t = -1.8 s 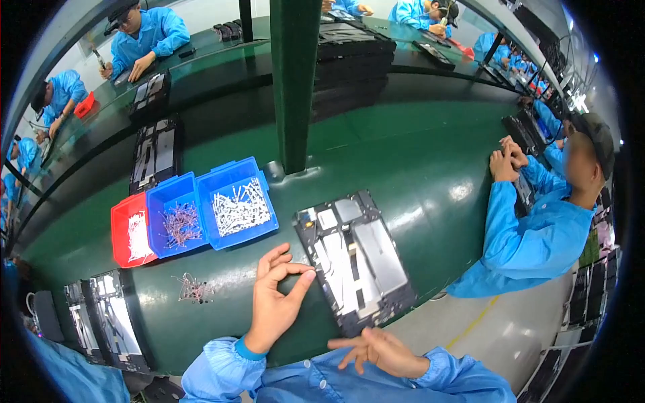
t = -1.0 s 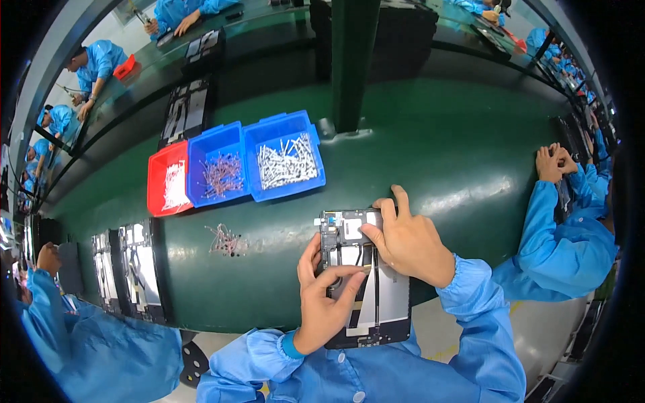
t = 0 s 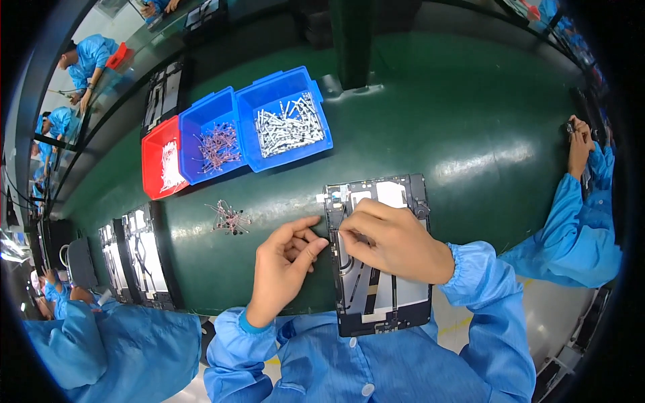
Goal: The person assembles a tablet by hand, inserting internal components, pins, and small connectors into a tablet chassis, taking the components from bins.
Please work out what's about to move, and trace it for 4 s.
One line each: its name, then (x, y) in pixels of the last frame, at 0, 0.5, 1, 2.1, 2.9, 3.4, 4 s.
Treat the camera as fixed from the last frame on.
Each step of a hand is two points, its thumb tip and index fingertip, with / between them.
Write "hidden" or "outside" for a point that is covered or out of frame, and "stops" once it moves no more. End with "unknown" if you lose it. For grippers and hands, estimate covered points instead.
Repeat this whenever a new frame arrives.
left hand: (321, 243)/(317, 222) (325, 234)/(322, 235) (322, 235)/(319, 235) (332, 232)/(324, 227) (332, 212)/(325, 213) (310, 207)/(315, 210) (307, 208)/(318, 218)
right hand: (351, 239)/(348, 232) (347, 242)/(349, 235) (344, 242)/(349, 236) (353, 238)/(359, 232) (285, 135)/(294, 128) (330, 225)/(335, 224) (335, 227)/(335, 220)

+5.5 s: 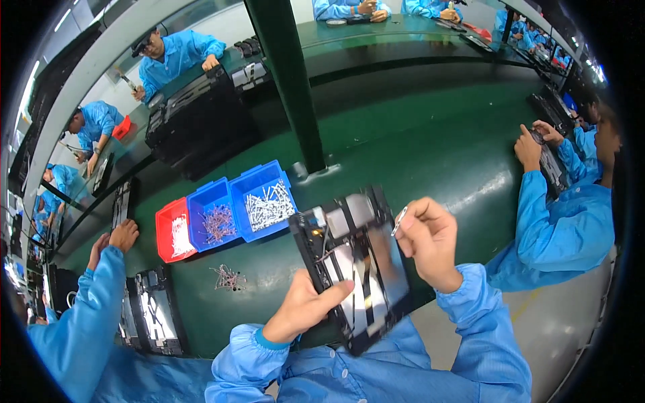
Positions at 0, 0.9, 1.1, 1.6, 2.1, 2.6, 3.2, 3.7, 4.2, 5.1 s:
open black tablet chassis: (352, 267) (311, 209) (311, 210) (316, 210) (319, 211) (320, 211) (322, 210) (326, 210) (323, 210) (328, 208)
small white button strip: (399, 219) (324, 241) (322, 248) (329, 250) (332, 251) (337, 249) stops
left hand: (352, 279)/(354, 281) (336, 249)/(324, 234) (335, 249)/(323, 234) (337, 252)/(325, 234) (337, 254)/(329, 234) (336, 251)/(329, 230) (336, 252)/(328, 229) (341, 252)/(330, 242) (338, 252)/(330, 240) (339, 250)/(313, 213)
right hand: (405, 217)/(403, 221) (328, 240)/(333, 241) (326, 246)/(331, 246) (328, 253)/(338, 250) (332, 249)/(344, 251) (340, 238)/(340, 235) (337, 247)/(336, 221) (339, 252)/(337, 219) (338, 253)/(330, 209) (341, 249)/(336, 204)

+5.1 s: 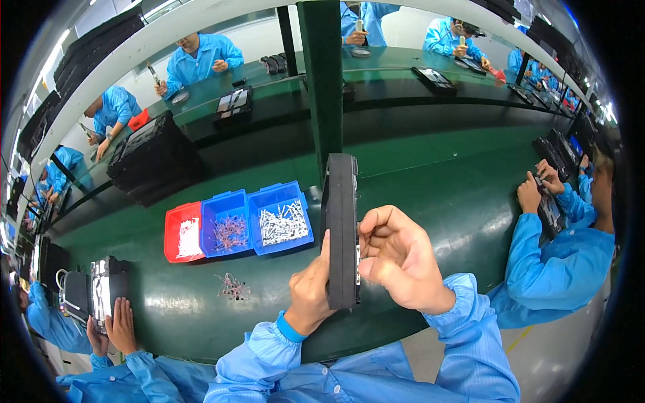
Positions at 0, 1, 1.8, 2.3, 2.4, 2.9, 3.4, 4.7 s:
open black tablet chassis: (343, 232) (341, 230) (360, 299) (350, 301) (353, 299) (345, 302) (396, 277) (365, 139)
tiny component with thin wires: hidden hidden hidden hidden hidden hidden (231, 293) (214, 281)
left hand: (348, 272)/(331, 235) (348, 271)/(332, 232) (346, 289)/(347, 263) (323, 279)/(332, 267) (322, 277)/(336, 261) (322, 282)/(340, 262) (228, 301)/(225, 292) (207, 278)/(209, 278)
right hand: (360, 268)/(359, 227) (359, 277)/(357, 220) (399, 293)/(388, 295) (356, 336)/(338, 354) (358, 334)/(338, 351) (374, 323)/(368, 323) (426, 294)/(439, 264) (380, 167)/(387, 147)

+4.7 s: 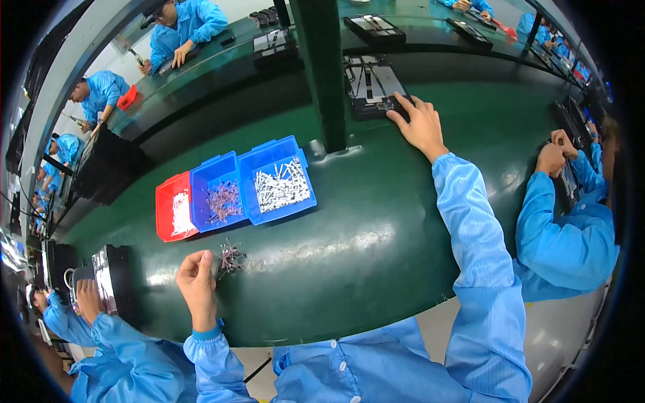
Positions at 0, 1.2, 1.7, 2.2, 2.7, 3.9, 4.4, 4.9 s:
open black tablet chassis: (373, 86) (249, 130) stops
open black tablet chassis: hidden hidden (455, 80) (455, 80) (455, 80) (454, 68) (450, 76) (401, 246)
tiny component with thin wires: (213, 254) (328, 234) (330, 240) (329, 238) (328, 237) (368, 248) stops
left hand: (205, 252)/(207, 251) (322, 238)/(323, 231) (326, 245)/(325, 234) (327, 246)/(327, 232) (323, 242)/(324, 234) (356, 250)/(357, 248) (357, 247)/(357, 245) (360, 259)/(359, 252)
right hand: (391, 116)/(398, 95) (337, 241)/(333, 232) (338, 245)/(339, 239) (338, 243)/(338, 238) (337, 243)/(338, 238) (470, 89)/(472, 91) (458, 103)/(456, 109) (404, 356)/(375, 324)

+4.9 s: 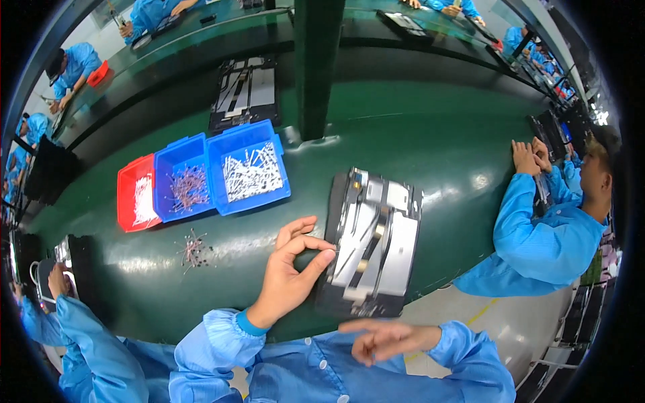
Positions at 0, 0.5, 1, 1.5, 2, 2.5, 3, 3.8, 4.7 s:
open black tablet chassis: (373, 245) (354, 267) (335, 285) stops
tiny component with thin wires: (337, 248) (344, 265) (316, 290) (297, 284) (294, 259) (289, 264) (287, 263) (287, 264) hidden
left hand: (330, 258)/(329, 250) (340, 272)/(338, 266) (307, 295)/(305, 290) (289, 286)/(286, 280) (284, 275)/(275, 254) (284, 264)/(280, 265) (283, 265)/(279, 266) (280, 268)/(278, 266) (298, 262)/(289, 260)
right hand: (380, 355)/(347, 324) (392, 248)/(403, 220) (372, 255)/(385, 228) (308, 292)/(307, 282) (309, 267)/(307, 262) (303, 270)/(305, 264) (302, 270)/(306, 265) (302, 271)/(307, 266) (315, 222)/(318, 218)

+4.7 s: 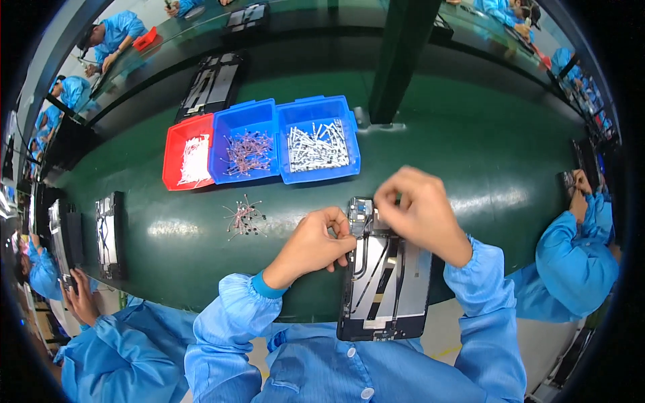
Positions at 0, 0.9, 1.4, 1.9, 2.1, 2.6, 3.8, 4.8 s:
open black tablet chassis: (387, 272) (387, 272) (387, 272) (387, 272) (387, 272) (387, 272) (398, 275) (359, 158)
small white button strip: hidden hidden hidden (335, 211) (332, 208) (332, 211) (431, 237) (428, 223)
left hand: (353, 241)/(344, 237) (337, 217)/(330, 216) (329, 209)/(325, 208) (325, 201)/(327, 203) (323, 199)/(326, 205) (314, 201)/(320, 206) (400, 270)/(397, 269) (380, 213)/(377, 201)
right hand: (382, 202)/(385, 198) (323, 144)/(325, 142) (319, 143)/(324, 140) (347, 216)/(350, 213) (347, 214)/(348, 212) (354, 215)/(352, 210) (433, 240)/(435, 239) (433, 225)/(441, 230)

